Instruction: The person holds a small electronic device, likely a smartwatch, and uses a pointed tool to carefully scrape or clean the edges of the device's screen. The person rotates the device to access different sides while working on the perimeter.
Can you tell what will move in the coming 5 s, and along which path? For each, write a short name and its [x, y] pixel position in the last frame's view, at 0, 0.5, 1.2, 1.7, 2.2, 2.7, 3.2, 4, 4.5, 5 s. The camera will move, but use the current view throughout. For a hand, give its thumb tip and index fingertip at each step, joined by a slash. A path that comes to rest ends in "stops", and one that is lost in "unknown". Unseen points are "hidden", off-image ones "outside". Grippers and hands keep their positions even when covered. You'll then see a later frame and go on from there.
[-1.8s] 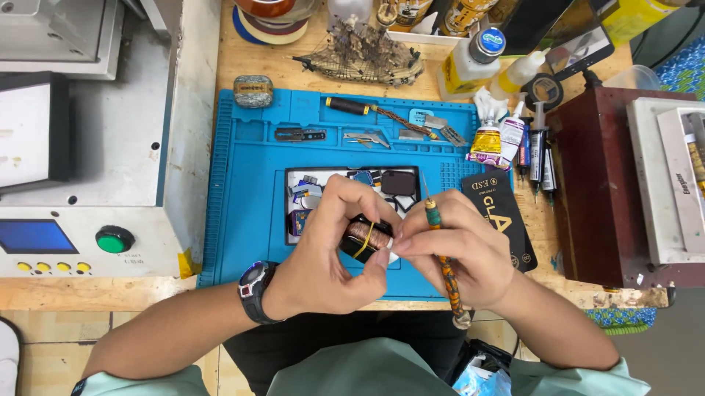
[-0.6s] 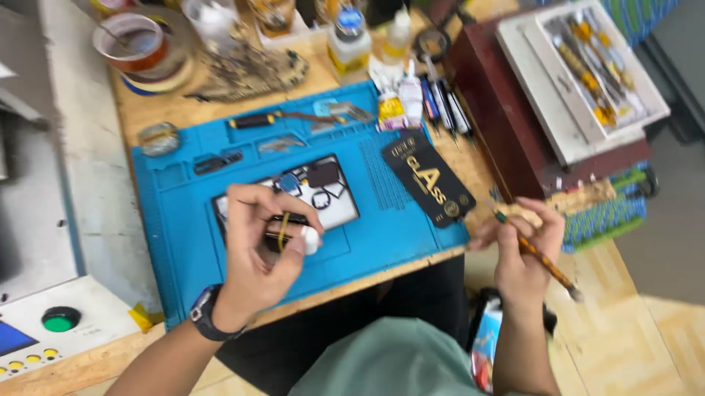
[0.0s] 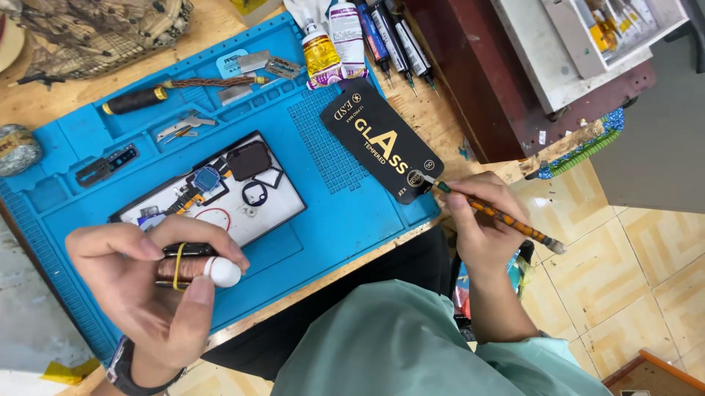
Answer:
left hand: [203, 273]/[148, 258] [210, 259]/[182, 237] [143, 226]/[220, 264] [225, 258]/[211, 236] [185, 306]/[96, 288] [218, 336]/[161, 349] [222, 335]/[170, 342] [225, 331]/[171, 340] [229, 327]/[177, 335] [230, 326]/[188, 325]
right hand: [453, 190]/[453, 188] [417, 173]/[421, 168] [406, 174]/[412, 170] [406, 170]/[408, 166] [480, 167]/[472, 153] [313, 335]/[298, 314] [285, 349]/[276, 325] [282, 343]/[275, 319] [282, 339]/[276, 323] [339, 246]/[307, 238]

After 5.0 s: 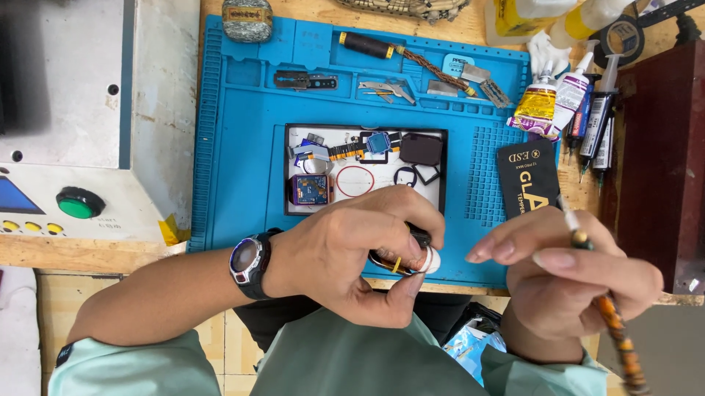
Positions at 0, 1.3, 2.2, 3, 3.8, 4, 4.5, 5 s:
left hand: [422, 281]/[417, 263] [423, 277]/[428, 265] [426, 270]/[420, 250] [434, 252]/[427, 208] [449, 247]/[479, 176] [442, 236]/[469, 188] [436, 213]/[447, 183] [441, 217]/[445, 192]
right hand: [545, 271]/[520, 247] [448, 268]/[476, 259] [468, 252]/[478, 226] [436, 241]/[453, 211] [441, 231]/[459, 203] [439, 232]/[457, 199] [605, 269]/[614, 266] [568, 241]/[571, 238]

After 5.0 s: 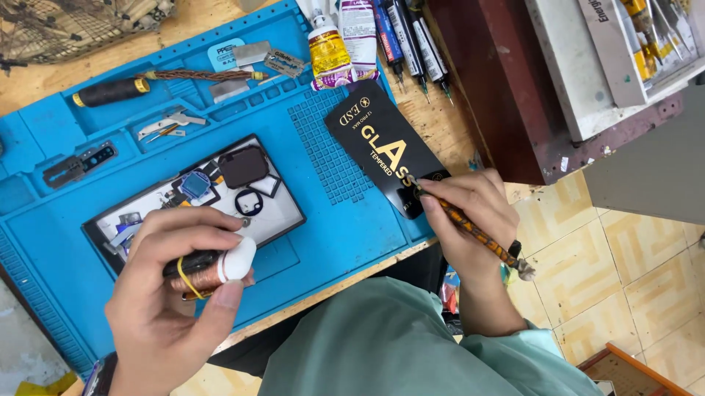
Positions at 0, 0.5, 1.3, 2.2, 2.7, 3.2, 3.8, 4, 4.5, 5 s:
left hand: [239, 272]/[232, 240] [243, 274]/[236, 243] [236, 302]/[219, 257] [194, 368]/[134, 364] [197, 354]/[140, 355] [202, 349]/[144, 354] [183, 378]/[134, 311] [209, 348]/[143, 287] [219, 328]/[167, 282] [228, 326]/[182, 275]
right hand: [424, 190]/[426, 185] [422, 177]/[421, 180] [428, 178]/[424, 181] [308, 377]/[298, 332] [279, 387]/[272, 349] [275, 387]/[262, 345] [302, 345]/[277, 317] [276, 323]/[261, 310] [256, 313]/[255, 302] [249, 312]/[252, 304]

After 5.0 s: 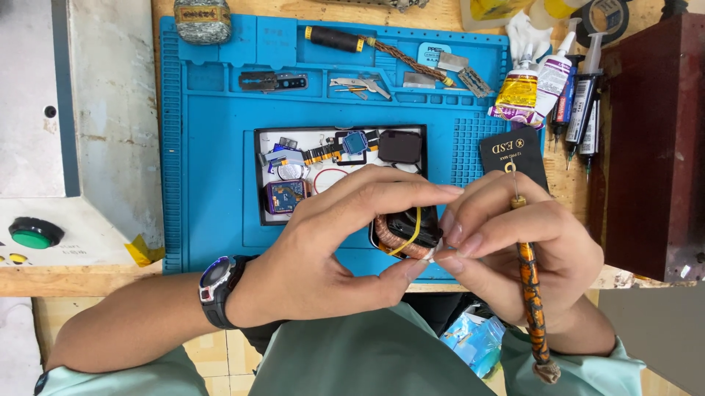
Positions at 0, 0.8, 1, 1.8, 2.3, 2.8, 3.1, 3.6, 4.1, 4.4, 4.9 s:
left hand: [422, 257]/[447, 195] [420, 255]/[443, 188] [415, 251]/[438, 185] [406, 249]/[426, 173] [412, 258]/[431, 182] [409, 269]/[437, 195] [408, 278]/[439, 200] [403, 272]/[439, 188] [404, 272]/[435, 188] [400, 271]/[436, 185] [404, 270]/[437, 179]
right hand: [441, 254]/[474, 246] [444, 250]/[465, 239] [446, 256]/[464, 239] [434, 254]/[418, 226] [452, 269]/[428, 238] [450, 279]/[434, 252] [433, 271]/[433, 265] [429, 276]/[430, 273] [429, 274]/[431, 270] stops

